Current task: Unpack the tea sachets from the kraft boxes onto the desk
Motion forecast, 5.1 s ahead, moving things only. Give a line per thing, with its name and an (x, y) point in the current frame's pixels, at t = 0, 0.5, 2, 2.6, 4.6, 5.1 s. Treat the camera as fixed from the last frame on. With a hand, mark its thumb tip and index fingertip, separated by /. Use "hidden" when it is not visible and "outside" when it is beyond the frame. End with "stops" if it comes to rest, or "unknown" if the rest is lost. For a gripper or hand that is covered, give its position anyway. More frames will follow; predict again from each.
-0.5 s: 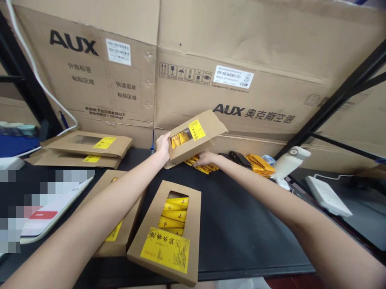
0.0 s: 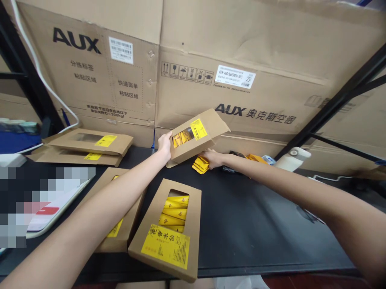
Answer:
kraft window box with yellow label: (195, 136) (194, 137) (199, 151) (210, 168) (215, 179) (210, 177)
bunch of yellow-orange tea sachets: (201, 165) (206, 165) (227, 156) stops
bunch of yellow-orange tea sachets: (182, 138) (182, 139) (186, 149) (198, 161) hidden (198, 170)
left hand: (172, 131)/(172, 135) (172, 132)/(172, 135) (182, 135)/(177, 141) (198, 143)/(190, 149) (206, 158)/(205, 160) (205, 152)/(201, 156)
right hand: (209, 167)/(195, 157) (202, 171)/(203, 150) (230, 158)/(227, 157) (223, 169)/(222, 170) unknown

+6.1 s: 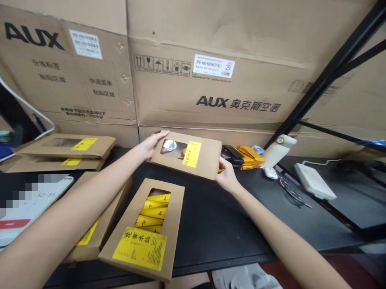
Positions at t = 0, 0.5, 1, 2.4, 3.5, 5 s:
kraft window box with yellow label: (187, 155) (177, 141) (173, 133) (175, 133) (175, 134) (193, 147)
bunch of yellow-orange tea sachets: (220, 169) (229, 146) (190, 160) hidden (191, 162) hidden
left hand: (170, 132)/(174, 135) (156, 129)/(157, 133) (149, 128)/(149, 132) (150, 129)/(152, 133) (149, 129)/(152, 133) (170, 136)/(174, 136)
right hand: (207, 166)/(208, 159) (230, 152)/(234, 147) (199, 165)/(197, 155) unknown

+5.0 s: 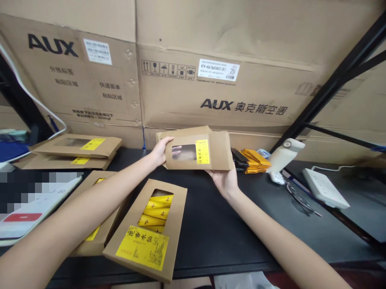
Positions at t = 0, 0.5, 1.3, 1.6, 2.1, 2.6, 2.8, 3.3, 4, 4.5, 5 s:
kraft window box with yellow label: (196, 150) (201, 148) (203, 151) (205, 144) (127, 128) (76, 154) (77, 146) (86, 155) (80, 150) (75, 142) (75, 142)
kraft window box with yellow label: (151, 226) (151, 226) (151, 226) (151, 226) (151, 226) (151, 226) (151, 226) (151, 226) (173, 202) (182, 203) (189, 198)
bunch of bright yellow tea sachets: (156, 212) (156, 212) (156, 212) (156, 212) (156, 212) (156, 212) (156, 212) (156, 212) (175, 191) (182, 193) (185, 188)
left hand: (174, 139)/(178, 139) (180, 141)/(180, 141) (181, 138)/(172, 136) (201, 149)/(199, 136) (110, 136)/(131, 128) (58, 152)/(67, 151) (86, 142)/(76, 140) (107, 156)/(95, 152) (102, 145)/(88, 139) (172, 158)/(171, 153) unknown
right hand: (224, 158)/(219, 154) (223, 168)/(219, 152) (215, 162)/(222, 151) (217, 160)/(222, 153) (216, 155)/(201, 156) (214, 156)/(205, 159) (214, 157)/(206, 159) (201, 168)/(195, 168) (188, 181)/(187, 174) (189, 185)/(193, 168) (201, 169)/(206, 161)

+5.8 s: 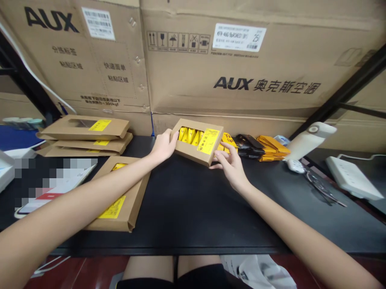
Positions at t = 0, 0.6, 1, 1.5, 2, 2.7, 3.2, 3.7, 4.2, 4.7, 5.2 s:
kraft window box with yellow label: (197, 141) (205, 140) (207, 140) (209, 139) (199, 149) (201, 148) (200, 150) (199, 150) (197, 150) (197, 153) (197, 155)
bunch of bright yellow tea sachets: (192, 137) (204, 136) (206, 137) (208, 138) (194, 153) (193, 149) (189, 146) (191, 146) (188, 147) (188, 150) (186, 157)
left hand: (178, 132)/(176, 138) (183, 132)/(186, 127) (186, 133)/(185, 127) (176, 134)/(172, 124) (177, 136)/(177, 135) (187, 135)/(183, 139) (181, 132)/(174, 135) (180, 129)/(180, 132) (181, 125)/(182, 130) (183, 127)/(180, 137) (183, 132)/(183, 134)
right hand: (216, 151)/(220, 143) (221, 149)/(219, 147) (224, 147)/(221, 145) (227, 147)/(223, 142) (212, 164)/(219, 150) (212, 158)/(219, 146) (231, 146)/(224, 150) (213, 158)/(214, 152) (209, 163)/(214, 148) (209, 172)/(211, 148) (211, 165)/(213, 145)

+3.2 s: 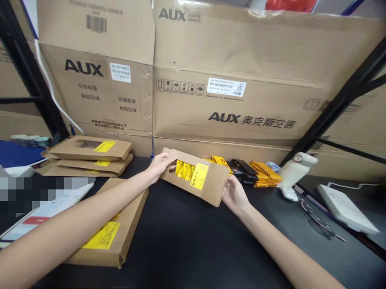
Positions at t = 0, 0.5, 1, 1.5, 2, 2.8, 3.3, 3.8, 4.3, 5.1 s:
kraft window box with yellow label: (195, 175) (195, 175) (193, 175) (193, 178) (193, 181) (195, 181) (198, 181) (201, 180) (202, 179) (195, 181)
bunch of bright yellow tea sachets: (186, 171) (187, 172) (184, 172) (184, 175) (183, 182) (187, 183) (190, 177) (193, 177) (194, 176) (188, 185)
left hand: (179, 157)/(172, 160) (178, 155)/(178, 157) (179, 151)/(180, 155) (180, 153)/(178, 161) (180, 158)/(180, 159) (179, 189)/(185, 177) (181, 189)/(180, 182) (182, 191)/(178, 185) (186, 181)/(185, 180) (181, 162)/(183, 165)
right hand: (224, 173)/(218, 177) (208, 184)/(209, 178) (204, 189)/(208, 174) (204, 198)/(206, 174) (206, 191)/(207, 171) (206, 189)/(205, 179) (212, 180)/(210, 179) (216, 176)/(211, 178) (215, 178)/(213, 176) (206, 191)/(204, 176)

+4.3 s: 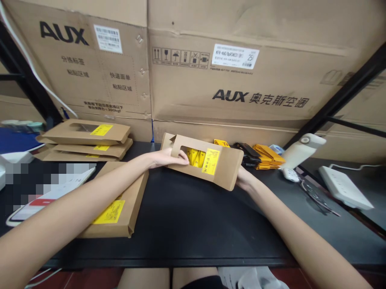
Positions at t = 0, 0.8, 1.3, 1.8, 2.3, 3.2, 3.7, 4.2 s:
bunch of bright yellow tea sachets: (197, 158) (191, 167) (193, 168) (193, 168) (193, 167) (193, 164) stops
left hand: (189, 163)/(188, 162) (183, 144)/(185, 147) (185, 143)/(187, 147) (184, 144)/(186, 147) (182, 142)/(185, 145) (176, 139)/(185, 145) stops
right hand: (218, 160)/(216, 158) (209, 172)/(207, 158) (209, 173)/(209, 160) unknown

